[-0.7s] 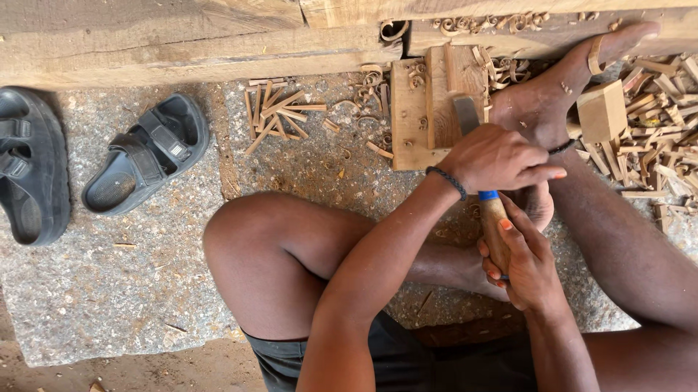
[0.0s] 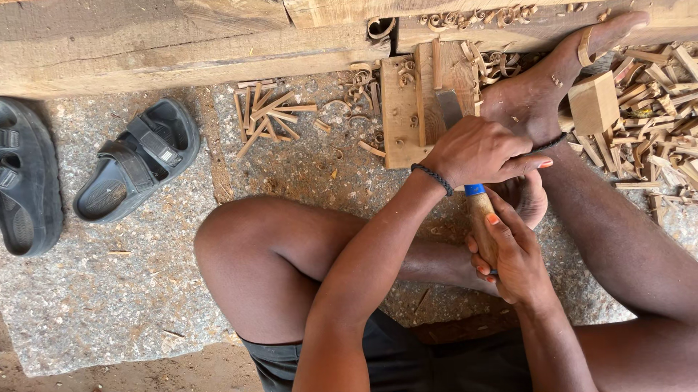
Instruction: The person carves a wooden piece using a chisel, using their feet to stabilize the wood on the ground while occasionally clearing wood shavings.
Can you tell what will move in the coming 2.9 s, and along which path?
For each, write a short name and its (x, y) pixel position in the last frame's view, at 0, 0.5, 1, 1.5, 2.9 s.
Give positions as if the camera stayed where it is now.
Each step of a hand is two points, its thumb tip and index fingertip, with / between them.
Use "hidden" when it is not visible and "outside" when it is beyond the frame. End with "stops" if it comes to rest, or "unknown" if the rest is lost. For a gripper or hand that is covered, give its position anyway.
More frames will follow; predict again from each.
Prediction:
wooden-handled chisel with blue collar: (473, 187) (472, 185) (462, 175) (450, 144) (510, 193)
left hand: (542, 166)/(503, 162) (537, 161)/(497, 162) (531, 145)/(491, 149) (523, 116)/(481, 120) (441, 102)/(423, 64)
right hand: (492, 214)/(478, 189) (493, 209)/(479, 187) (481, 203)/(472, 179) (461, 168)/(457, 146) (525, 228)/(517, 201)

